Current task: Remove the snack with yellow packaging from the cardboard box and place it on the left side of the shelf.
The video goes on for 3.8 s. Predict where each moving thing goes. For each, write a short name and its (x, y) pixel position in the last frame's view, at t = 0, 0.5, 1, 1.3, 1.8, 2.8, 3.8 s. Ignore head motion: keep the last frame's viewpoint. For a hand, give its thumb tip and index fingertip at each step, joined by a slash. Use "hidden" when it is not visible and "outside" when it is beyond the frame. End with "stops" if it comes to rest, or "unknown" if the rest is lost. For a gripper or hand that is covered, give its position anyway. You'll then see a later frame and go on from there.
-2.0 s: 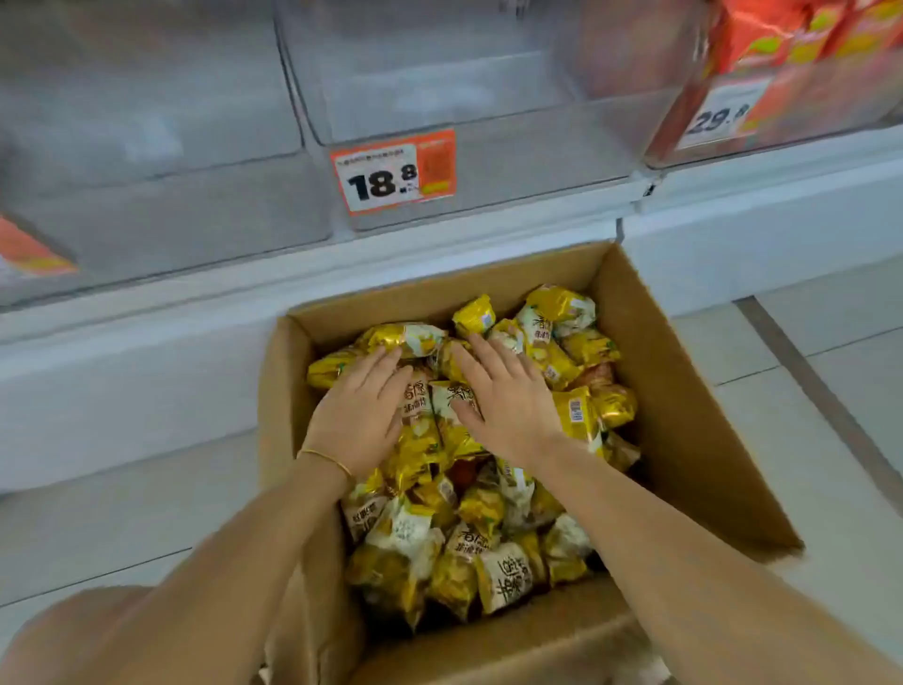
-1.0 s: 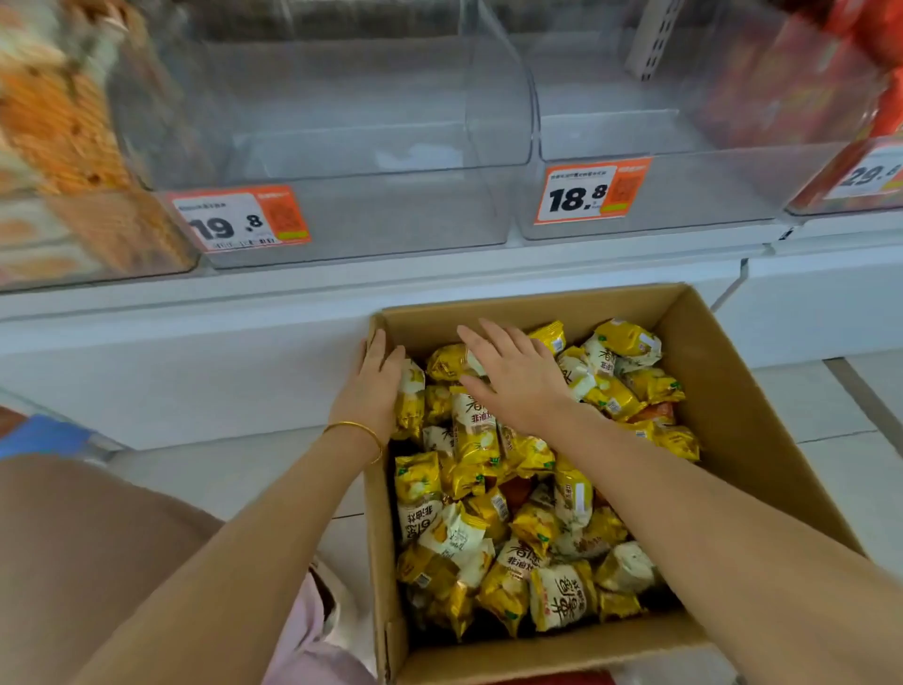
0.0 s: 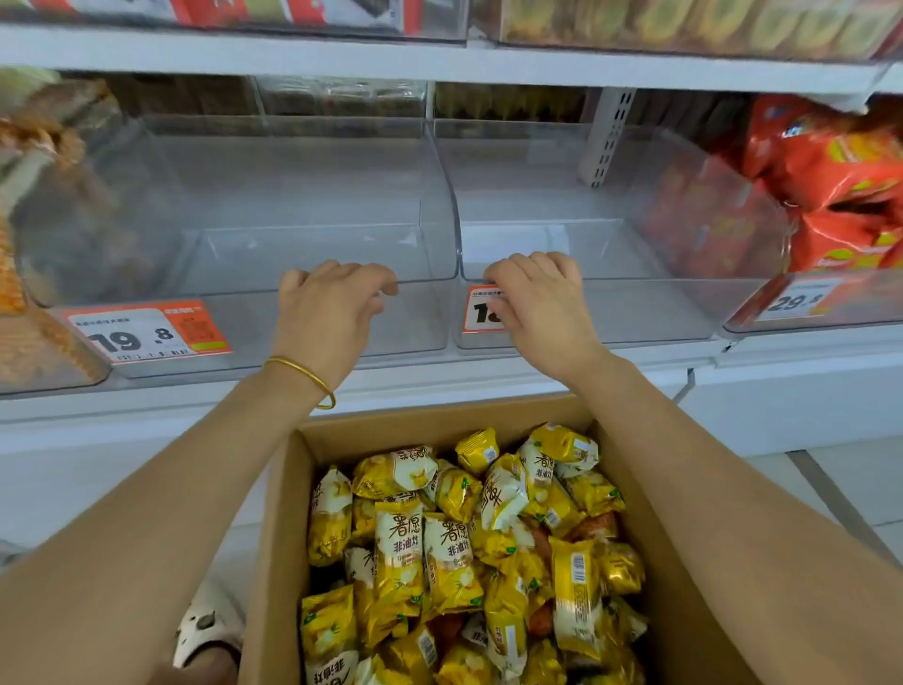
clear plastic bin with 19.8 tag: (254, 247) (265, 276) (279, 284) stops
clear plastic bin with 18.8 tag: (607, 233) (615, 262) (619, 245) stops
yellow snack packet: (451, 562) (451, 562) (451, 562) (451, 562) (453, 555) (372, 509) (171, 206)
yellow snack packet: (502, 494) (502, 494) (502, 494) (499, 494) (518, 512) (434, 531) (166, 237)
left hand: (364, 298)/(388, 293) (369, 344)/(395, 337) (387, 401)/(410, 370) (395, 512)/(417, 483) (482, 554)/(424, 512) (397, 505)/(356, 438) (147, 302)/(163, 308)
right hand: (503, 301)/(498, 288) (513, 331)/(508, 319) (545, 373)/(531, 335) (489, 481)/(507, 447) (512, 523)/(523, 481) (442, 518)/(422, 478) (160, 241)/(163, 235)

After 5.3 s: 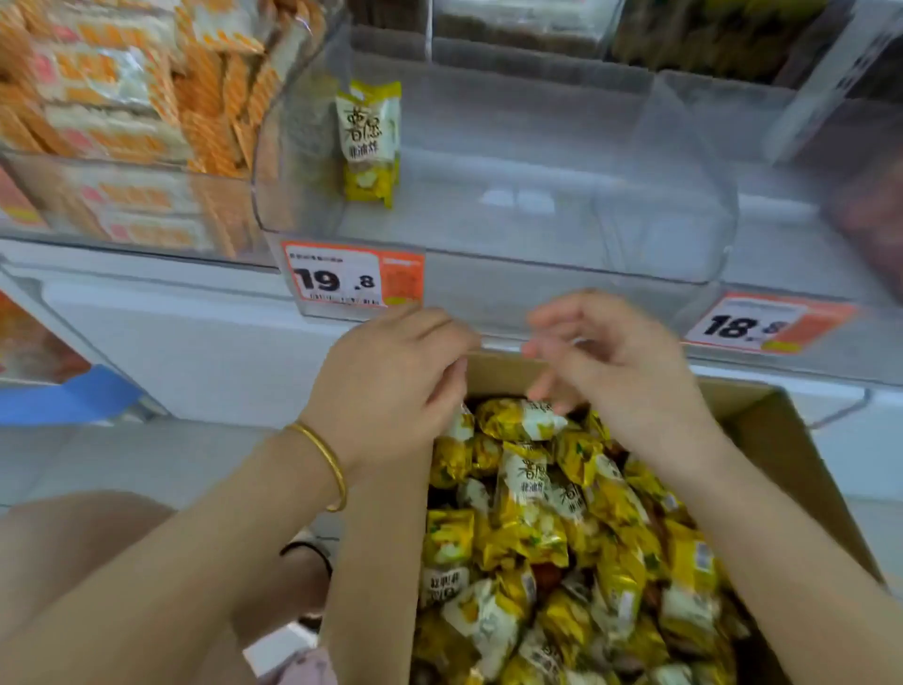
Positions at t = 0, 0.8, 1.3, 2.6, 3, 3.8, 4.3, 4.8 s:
yellow snack packet: (525, 497) (507, 440) (489, 434) (395, 135) (355, 141) stops
yellow snack packet: hidden (582, 480) (599, 461) (433, 107) (373, 181) (365, 190) (349, 187) (349, 187)
left hand: (459, 356)/(471, 345) (537, 425)/(495, 425) (529, 412)/(495, 409) (350, 110)/(345, 108) (359, 193)/(323, 134) (348, 194)/(316, 126) (451, 405)/(457, 381) (478, 406)/(480, 387)
right hand: (538, 342)/(527, 327) (551, 458)/(561, 416) (626, 470)/(630, 462) (401, 93)/(393, 101) (350, 201)/(358, 174) (342, 226)/(340, 193) (515, 398)/(505, 393) (524, 458)/(551, 420)

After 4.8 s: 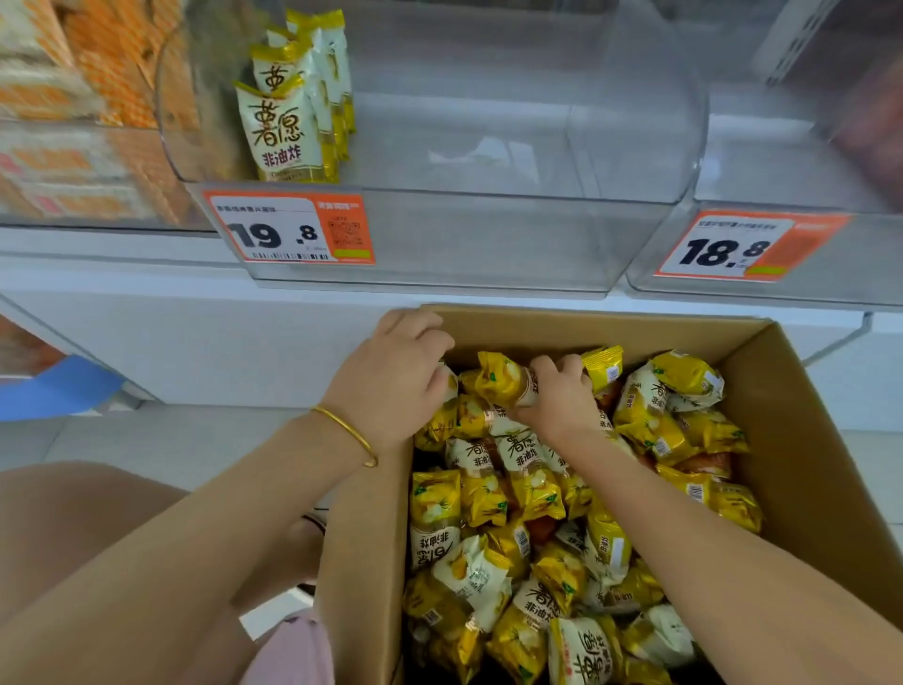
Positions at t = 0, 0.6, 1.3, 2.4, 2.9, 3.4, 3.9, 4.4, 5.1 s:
yellow snack packet: (508, 381) (456, 379) (460, 329) (237, 128) (276, 158) (263, 156) stops
yellow snack packet: (491, 419) (497, 409) (487, 399) (263, 123) (370, 78) (347, 166) (389, 89) (372, 63) (372, 63)
left hand: (445, 355)/(449, 336) (449, 371)/(445, 348) (450, 366)/(471, 303) (184, 91)/(201, 52) (249, 147)/(254, 125) (237, 130)/(247, 115) (348, 137)/(358, 84) (324, 119)/(353, 83) (451, 366)/(464, 366)
right hand: (507, 408)/(534, 368) (491, 398)/(532, 406) (514, 422)/(484, 326) (289, 105)/(256, 77) (379, 77)/(373, 33) (339, 198)/(325, 148) (367, 84)/(396, 43) (370, 68)/(412, 24) (503, 462)/(524, 413)

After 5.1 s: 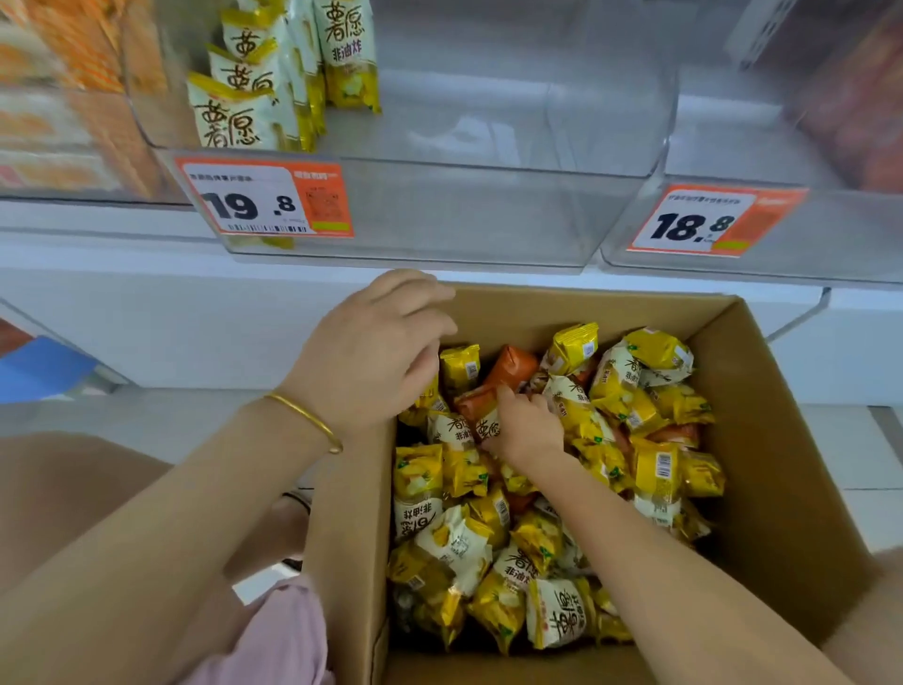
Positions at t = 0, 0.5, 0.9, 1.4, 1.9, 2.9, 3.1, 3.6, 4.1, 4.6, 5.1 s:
yellow snack packet: (459, 452) (459, 452) (451, 433) (450, 321) (385, 51) (348, 16) (345, 15) (336, 9) stops
yellow snack packet: (497, 438) (461, 450) (488, 445) (530, 359) (413, 45) (351, 84) (345, 85) (332, 87) (333, 73) stops
yellow snack packet: (576, 410) (576, 410) (576, 410) (576, 410) (576, 410) (576, 410) (576, 410) (576, 410) (563, 396) (528, 370) (476, 368)
left hand: (430, 338)/(443, 339) (445, 353)/(453, 357) (442, 361)/(451, 331) (509, 269)/(460, 233) (285, 87)/(296, 78) (287, 112)/(294, 103) (285, 110)/(293, 103) (268, 66)/(273, 36) (427, 359)/(435, 352) (496, 379)/(476, 335) (491, 389)/(466, 341)
right hand: (482, 437)/(503, 390) (429, 431)/(441, 424) (472, 430)/(468, 411) (542, 353)/(494, 276) outside (322, 80)/(357, 41) (304, 94)/(337, 66) (315, 92)/(374, 25) (550, 383)/(543, 365) (538, 395)/(569, 352) (561, 369)/(575, 329)

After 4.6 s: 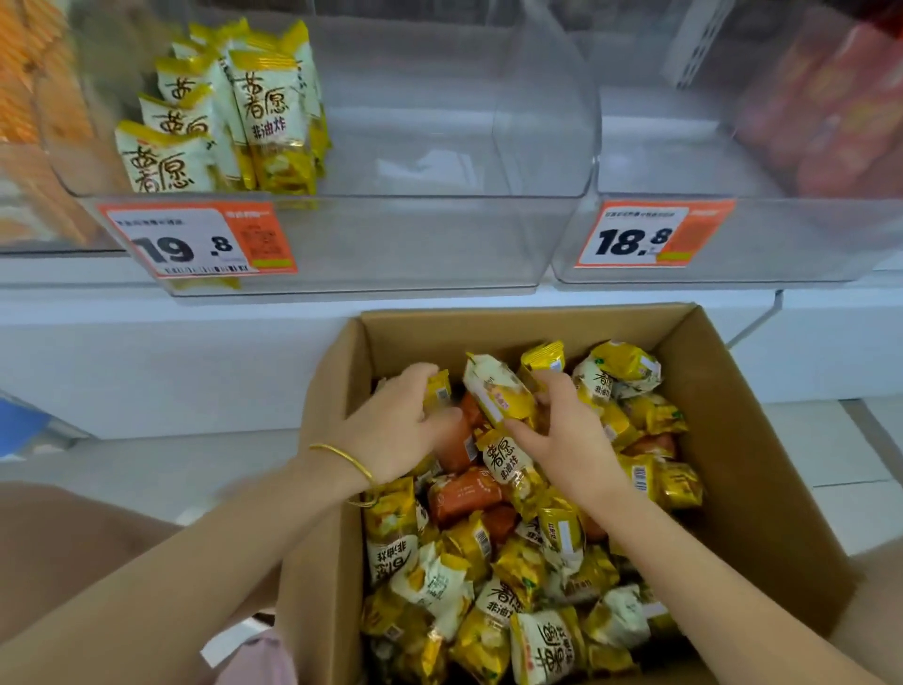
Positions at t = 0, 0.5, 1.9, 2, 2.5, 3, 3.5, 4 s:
yellow snack packet: (499, 391) (445, 393) (403, 371) (409, 370) (410, 338) (260, 12) (239, 99) (246, 115)
yellow snack packet: (542, 363) (539, 366) (470, 405) (463, 428) (473, 369) outside (263, 158) (296, 183)
left hand: (458, 404)/(438, 361) (454, 415)/(429, 368) (424, 387)/(420, 346) (427, 391)/(424, 350) (408, 371)/(406, 310) (201, 80)/(186, 23) (139, 145)/(149, 88) (151, 165)/(158, 104)
right hand: (505, 417)/(534, 370) (530, 388)/(541, 347) (475, 411)/(476, 387) (462, 443)/(450, 394) (485, 392)/(452, 320) (298, 20)/outside (269, 189)/(250, 127) (297, 213)/(274, 140)

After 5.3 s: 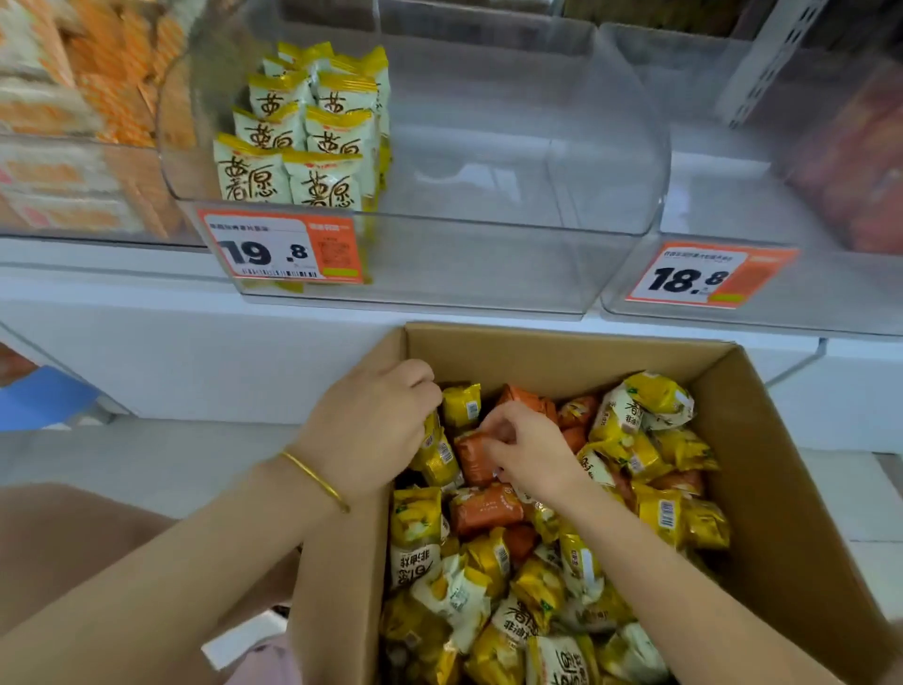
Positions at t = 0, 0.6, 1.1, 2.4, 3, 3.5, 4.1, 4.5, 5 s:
yellow snack packet: (433, 452) (427, 426) (435, 424) (468, 418) (477, 416) (516, 348) (469, 61) (418, 73) (407, 68)
yellow snack packet: (536, 482) (536, 482) hidden (510, 501) (520, 522) (534, 424) (473, 154) (435, 159) (427, 150)
left hand: (412, 417)/(418, 426) (395, 381)/(405, 378) (403, 372)/(418, 360) (490, 420)/(460, 386) (495, 418)/(459, 378) (535, 368)/(528, 332) (349, 158)/(356, 141) (342, 163)/(376, 138) (338, 155)/(378, 129)
right hand: (482, 440)/(478, 429) (408, 442)/(432, 410) (429, 445)/(441, 401) (533, 473)/(524, 426) (521, 514)/(530, 466) (562, 439)/(532, 354) (454, 129)/(462, 84) (413, 139)/(412, 100) (405, 136)/(410, 95)

